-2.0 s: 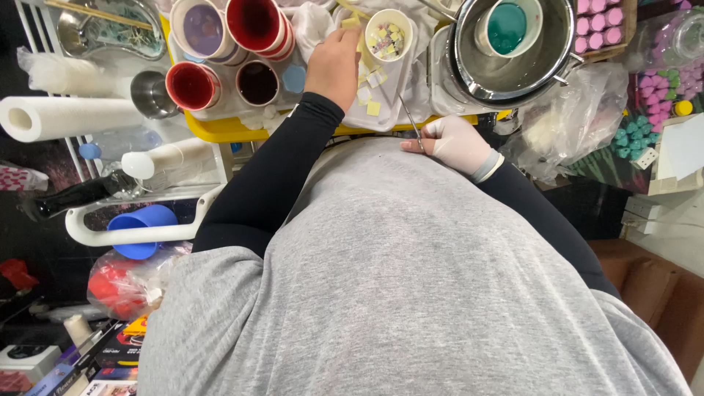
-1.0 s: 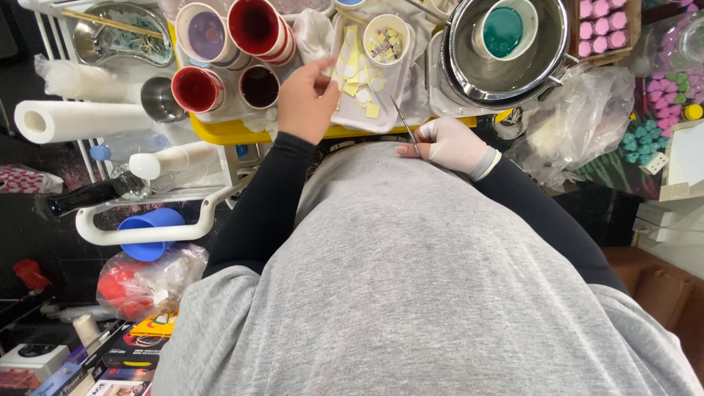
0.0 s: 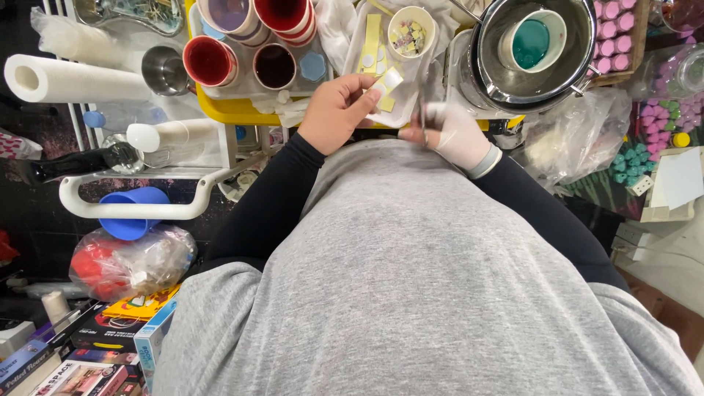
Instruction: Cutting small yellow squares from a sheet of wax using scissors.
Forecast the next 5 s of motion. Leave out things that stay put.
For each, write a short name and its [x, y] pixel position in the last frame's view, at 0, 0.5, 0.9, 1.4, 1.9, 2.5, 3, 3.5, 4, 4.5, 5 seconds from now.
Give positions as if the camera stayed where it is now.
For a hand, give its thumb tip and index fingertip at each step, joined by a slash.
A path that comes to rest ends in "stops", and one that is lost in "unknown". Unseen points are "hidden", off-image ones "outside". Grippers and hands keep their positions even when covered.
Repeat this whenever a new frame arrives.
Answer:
small metal scissors: [422, 117] [413, 132] [412, 131] [409, 131] [408, 128] stops
yellow wax strip with white dots: [385, 85] [387, 84] [397, 96] [396, 96] [394, 96] [382, 94] [377, 86] [382, 84] [389, 91] stops
left hand: [377, 91]/[384, 86] [379, 90]/[383, 91] [389, 101]/[391, 104] [388, 101]/[389, 107] [388, 101]/[388, 107] [384, 101]/[382, 108] [376, 94]/[383, 87] [378, 92]/[381, 67] [386, 99]/[378, 62] stops
right hand: [404, 136]/[413, 134] [402, 160]/[416, 159] [402, 157]/[417, 159] [398, 156]/[415, 159] [395, 151]/[414, 158] [391, 146]/[416, 155] [396, 143]/[416, 153] [394, 149]/[404, 151] [396, 148]/[409, 152] stops

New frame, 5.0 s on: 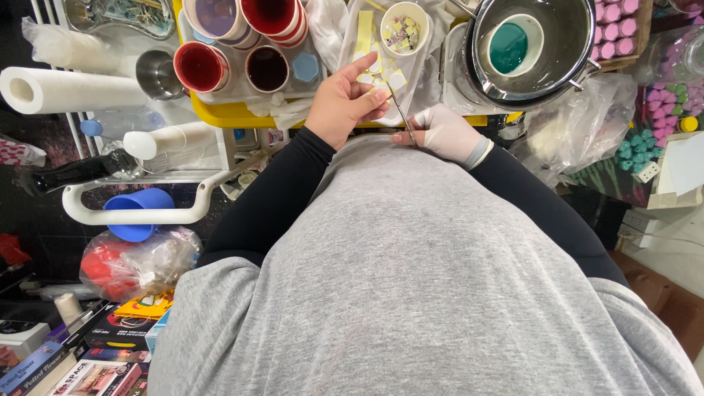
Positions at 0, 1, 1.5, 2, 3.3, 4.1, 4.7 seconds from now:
small metal scissors: [404, 119] [410, 115] [406, 120] [406, 118] [406, 118] [404, 116] [421, 110]
yellow wax strip with white dots: [385, 85] [372, 80] [383, 73] [379, 68] [388, 82] [383, 86] [377, 69]
left hand: [382, 94]/[373, 54] [366, 87]/[374, 72] [373, 80]/[374, 70] [368, 78]/[358, 58] [377, 91]/[363, 60] [377, 91]/[363, 73] [380, 81]/[373, 77]
right hand: [394, 141]/[409, 149] [398, 137]/[417, 147] [396, 143]/[405, 145] [396, 141]/[407, 146] [393, 138]/[408, 148] [391, 132]/[411, 143] [408, 131]/[425, 144]

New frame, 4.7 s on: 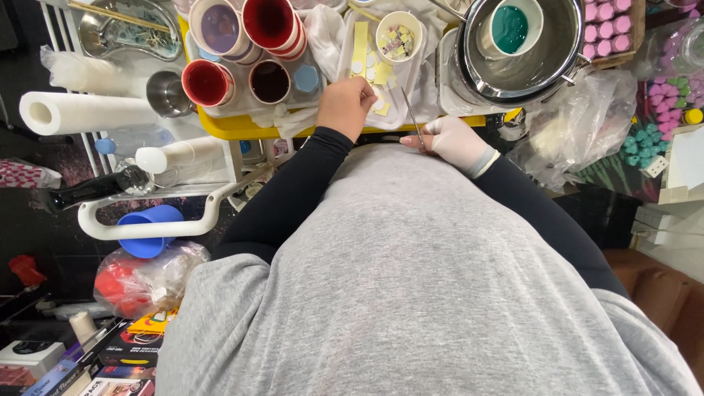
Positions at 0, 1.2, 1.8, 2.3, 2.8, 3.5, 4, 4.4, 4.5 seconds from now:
small metal scissors: [415, 123] [429, 127] [419, 118] [425, 131] [431, 144] [429, 143] [426, 142] stops
yellow wax strip with white dots: [360, 44] [352, 39] [376, 116] [394, 148] [417, 96] [423, 111] [420, 110] [415, 109] [414, 108]
left hand: [375, 97]/[367, 94] [351, 52]/[331, 16] [359, 114]/[353, 105] [385, 153]/[385, 147] [404, 105]/[406, 101] [410, 118]/[412, 112] [407, 116]/[409, 111] [404, 116]/[407, 113] [402, 116]/[404, 113]
right hand: [403, 144]/[421, 156] [415, 148]/[430, 159] [401, 130]/[404, 122] [407, 151]/[412, 146] [419, 172]/[431, 174] [416, 168]/[427, 171] [412, 167]/[425, 170] [410, 163]/[419, 170] [409, 161]/[418, 169]

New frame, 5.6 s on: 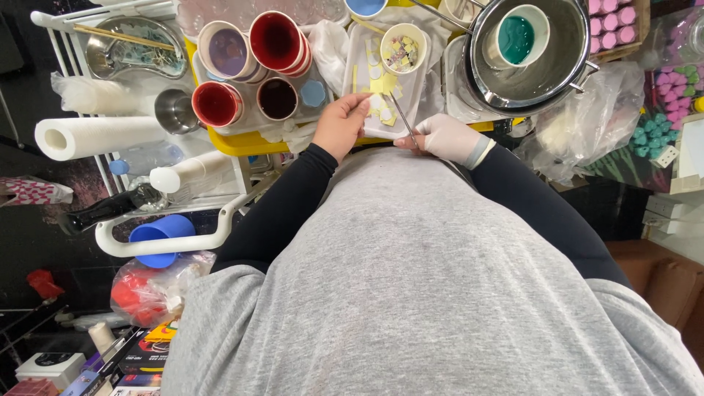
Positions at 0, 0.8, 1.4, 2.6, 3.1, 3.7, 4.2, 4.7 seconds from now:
yellow wax strip with white dots: [374, 102] [379, 96] [378, 98] [365, 94] [367, 89] [377, 100] stops
left hand: [368, 103]/[375, 98] [372, 103]/[359, 74] [372, 103]/[357, 75] [360, 104]/[363, 81] [362, 94]/[346, 75] [371, 105]/[356, 82] stops

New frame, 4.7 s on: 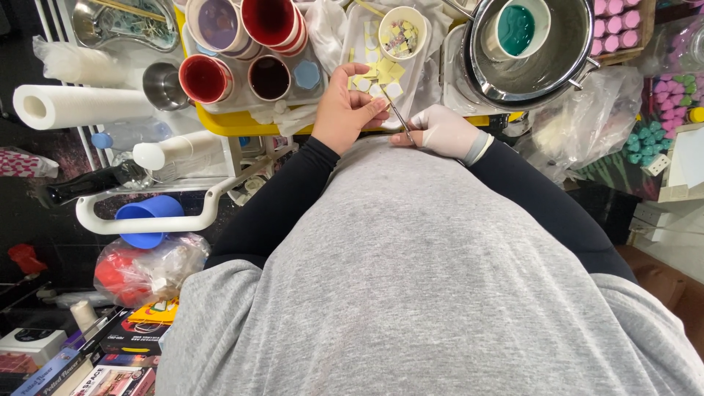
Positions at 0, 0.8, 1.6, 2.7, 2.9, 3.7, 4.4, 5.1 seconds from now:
small metal scissors: [400, 119] [419, 118] [419, 121] [425, 117] [413, 115] [415, 126] [411, 133] [408, 131]
yellow wax strip with white dots: [372, 41] hidden hidden [372, 92] [376, 123] [377, 99] [393, 100] [393, 99]
left hand: [382, 101]/[367, 72] [376, 66]/[361, 43] [370, 50]/[346, 23] [360, 99]/[364, 90] [368, 129]/[375, 124] [371, 107]/[375, 106] [387, 108]/[389, 110] [387, 108]/[389, 108]
right hand: [393, 142]/[407, 148] [406, 139]/[414, 149] [407, 143]/[423, 155] [407, 135]/[405, 142] [399, 125]/[394, 123] [404, 150]/[415, 153] [403, 160]/[416, 159] [398, 156]/[415, 161]

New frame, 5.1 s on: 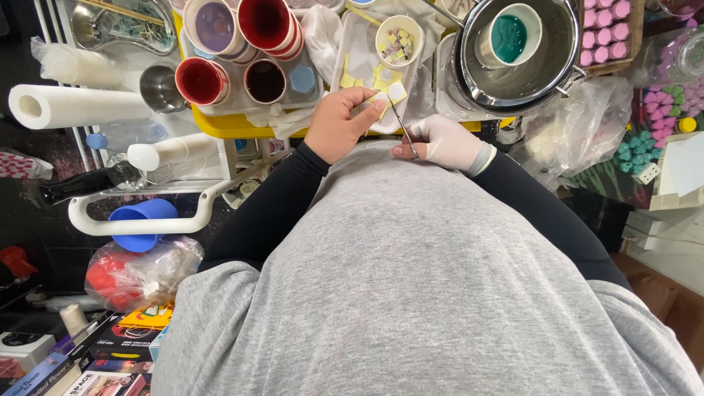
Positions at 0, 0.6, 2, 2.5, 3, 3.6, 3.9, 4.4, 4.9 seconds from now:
yellow wax strip with white dots: [388, 96] [387, 100] [379, 95] [378, 96] [378, 98] [371, 105] [370, 102] [370, 87] [377, 92]
left hand: [382, 105]/[384, 106] [382, 109]/[384, 108] [375, 101]/[377, 106] [375, 104]/[378, 110] [376, 106]/[377, 109] [377, 109]/[378, 114] [372, 103]/[375, 109] [365, 93]/[360, 88] [373, 99]/[365, 78]
right hand: [393, 154]/[409, 159] [389, 150]/[410, 159] [390, 148]/[404, 152] [394, 152]/[401, 149] [392, 151]/[408, 154] [387, 149]/[409, 155] [385, 141]/[408, 150] [393, 145]/[408, 153] [392, 146]/[401, 149]

